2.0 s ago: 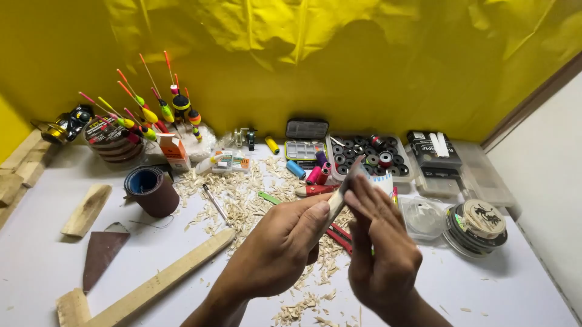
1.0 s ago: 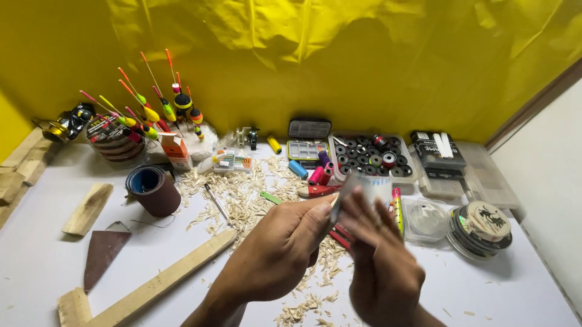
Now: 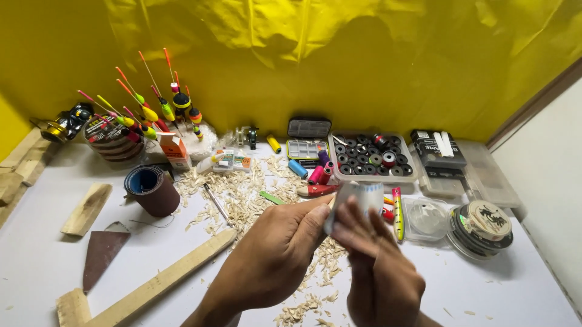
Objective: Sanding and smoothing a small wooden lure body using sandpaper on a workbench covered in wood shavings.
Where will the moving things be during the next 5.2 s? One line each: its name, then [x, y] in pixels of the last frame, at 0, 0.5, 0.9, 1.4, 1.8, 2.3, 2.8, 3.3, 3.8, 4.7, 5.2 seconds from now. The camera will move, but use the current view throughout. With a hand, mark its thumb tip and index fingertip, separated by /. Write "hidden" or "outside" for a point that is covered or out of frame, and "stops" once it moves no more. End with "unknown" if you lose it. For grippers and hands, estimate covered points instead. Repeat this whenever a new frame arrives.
carved wooden lure body: [329, 205] [331, 202] [335, 202] [333, 198] [338, 194] [369, 193] [394, 200] [356, 218] [368, 232] [382, 235] [373, 231]
maroon sandpaper piece with printed backing: [356, 203] [358, 196] [361, 186] [361, 191] [409, 184] [364, 216] [357, 170] [338, 177] [331, 169] [352, 192] [342, 187]
left hand: [330, 207]/[336, 238] [332, 203]/[348, 230] [329, 200]/[325, 236] [331, 202]/[341, 231] [325, 197]/[345, 210] [350, 204]/[354, 206] [349, 205]/[355, 189] [327, 194]/[321, 146] [344, 206]/[363, 178] [363, 233]/[388, 205] [359, 225]/[375, 196]
right hand: [358, 247]/[334, 230] [363, 243]/[339, 221] [368, 223]/[349, 203] [370, 233]/[345, 211] [437, 193]/[420, 187] [388, 207]/[395, 179] [408, 210]/[403, 162] [363, 224]/[362, 193] [371, 216]/[352, 186] [384, 206]/[375, 221] [378, 208]/[367, 205]

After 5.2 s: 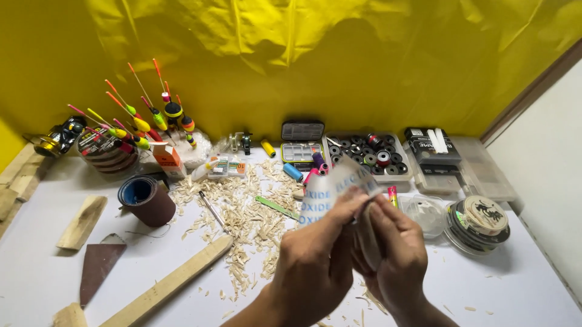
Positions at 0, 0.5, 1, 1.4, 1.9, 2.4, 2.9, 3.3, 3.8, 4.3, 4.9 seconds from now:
carved wooden lure body: [367, 234] [360, 233] [359, 232] [360, 231] [362, 232] [361, 230] [361, 227] [356, 232] [354, 232] [354, 234] [354, 224]
maroon sandpaper piece with printed backing: [333, 191] [326, 186] [328, 184] [334, 187] [335, 187] [338, 187] [338, 187] [331, 179] [331, 178] [326, 180] [328, 185]
left hand: [350, 228]/[365, 199] [343, 215]/[352, 188] [343, 209]/[354, 185] [345, 214]/[357, 188] [349, 213]/[358, 188] [351, 214]/[364, 190] [347, 215]/[363, 190] [339, 205]/[351, 181] [334, 201]/[345, 192] [332, 203]/[343, 187] [336, 211]/[350, 196]
right hand: [371, 211]/[360, 208] [365, 217]/[348, 187] [364, 215]/[347, 185] [364, 206]/[344, 197] [366, 208]/[348, 197] [363, 202]/[347, 196] [362, 200]/[360, 216] [361, 213]/[343, 186] [357, 213]/[340, 186] [356, 212]/[337, 190] [355, 197]/[348, 209]

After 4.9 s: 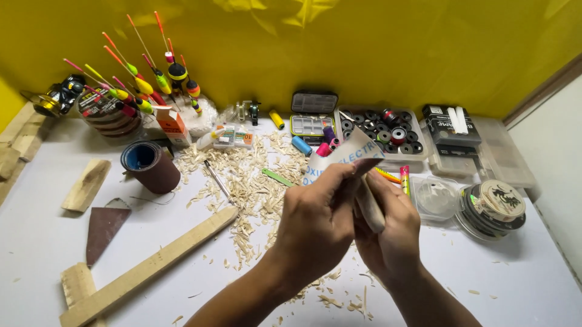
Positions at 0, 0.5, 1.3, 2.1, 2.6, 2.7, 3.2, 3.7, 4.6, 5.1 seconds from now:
carved wooden lure body: [367, 202] [371, 202] [372, 203] [376, 202] [380, 199] [371, 210] [376, 207] [382, 206] [381, 208] [379, 210]
maroon sandpaper piece with printed backing: [343, 159] [345, 158] [351, 161] [364, 162] [369, 173] [363, 160] [366, 169] [371, 174] [366, 170] [364, 168]
left hand: [349, 187]/[366, 172] [351, 185]/[366, 173] [358, 185]/[369, 177] [361, 188]/[373, 179] [368, 201]/[384, 192] [357, 190]/[372, 180] [366, 196]/[383, 189] [372, 204]/[387, 194] [369, 202]/[381, 195] [365, 201]/[380, 191]
right hand: [370, 174]/[362, 186] [374, 173]/[369, 192] [373, 174]/[374, 197] [376, 175]/[382, 204] [372, 178]/[382, 199] [378, 184]/[364, 184] [377, 183]/[383, 211] [378, 186]/[396, 219] [380, 184]/[374, 201] [383, 181]/[377, 197]

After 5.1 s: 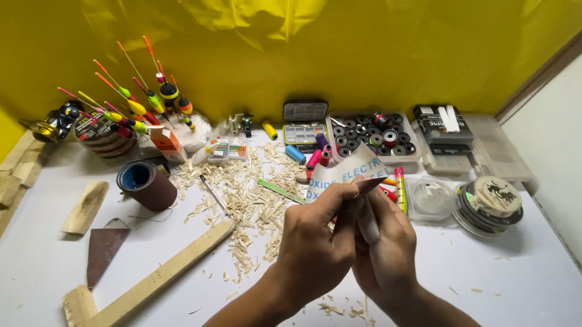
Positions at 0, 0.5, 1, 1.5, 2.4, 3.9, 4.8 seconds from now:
maroon sandpaper piece with printed backing: [346, 175] [352, 174] [350, 175] [358, 184] [343, 168] [352, 169] [347, 164]
left hand: [350, 208]/[363, 197] [347, 208]/[361, 199] [350, 206]/[363, 199] [359, 215]/[373, 207] [339, 197]/[350, 195] [347, 196]/[353, 196] [339, 197]/[346, 195]
right hand: [369, 186]/[364, 202] [375, 195]/[364, 197] [377, 197]/[361, 191] [378, 191]/[374, 207] [375, 205]/[346, 191] [373, 185]/[357, 186] [368, 203]/[342, 195]

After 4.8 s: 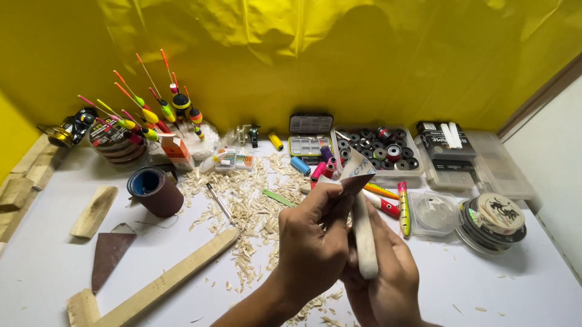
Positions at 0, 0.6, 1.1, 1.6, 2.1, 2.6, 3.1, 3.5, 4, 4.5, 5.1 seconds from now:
carved wooden lure body: [363, 232] [362, 226] [363, 229] [377, 215] [373, 213] [373, 211] [371, 213] [367, 217] [370, 217] [346, 215] [360, 205]
maroon sandpaper piece with printed backing: [352, 174] [342, 172] [345, 170] [352, 177] [346, 178] [346, 177] [341, 173] [343, 169] [348, 178] [322, 162] [323, 213]
left hand: [343, 206]/[351, 205] [345, 201]/[350, 201] [341, 197]/[347, 200] [357, 204]/[364, 204] [355, 204]/[359, 203] [351, 205]/[358, 204] [348, 200]/[352, 201] [341, 198]/[350, 198] [357, 206]/[365, 194] [328, 182]/[334, 182] [317, 204]/[331, 182]
right hand: [372, 212]/[346, 205] [371, 206]/[349, 211] [373, 213]/[349, 228] [384, 198]/[366, 204] [377, 194]/[363, 210] [372, 193]/[357, 200] [372, 198]/[355, 206] [373, 201]/[355, 215] [377, 190]/[357, 190] [350, 212]/[346, 172] [379, 195]/[359, 190]

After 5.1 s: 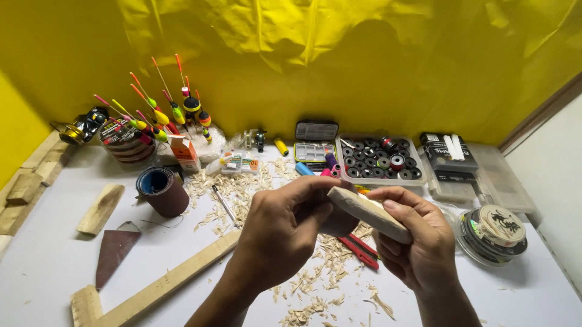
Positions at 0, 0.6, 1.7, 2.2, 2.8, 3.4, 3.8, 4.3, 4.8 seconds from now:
carved wooden lure body: [368, 213] [368, 220] [346, 179] [359, 197] [356, 196] [355, 197] [341, 199] [327, 191] [357, 206]
maroon sandpaper piece with printed backing: [335, 219] [356, 246] [386, 216] [367, 232] [365, 239] [361, 241] [380, 222] [389, 211] [401, 198]
left hand: [329, 209]/[344, 189] [369, 236]/[364, 203] [311, 177]/[326, 176] [327, 186]/[335, 192] [357, 209]/[340, 192] [328, 187]/[334, 192] [367, 212]/[321, 148] [341, 199]/[322, 145] [352, 219]/[363, 206]
right hand: [388, 204]/[368, 198] [391, 201]/[373, 191] [415, 201]/[424, 177] [387, 220]/[377, 199] [384, 221]/[376, 213] [381, 218]/[371, 210] [357, 226]/[368, 210] [380, 223]/[445, 191] [399, 221]/[425, 192]

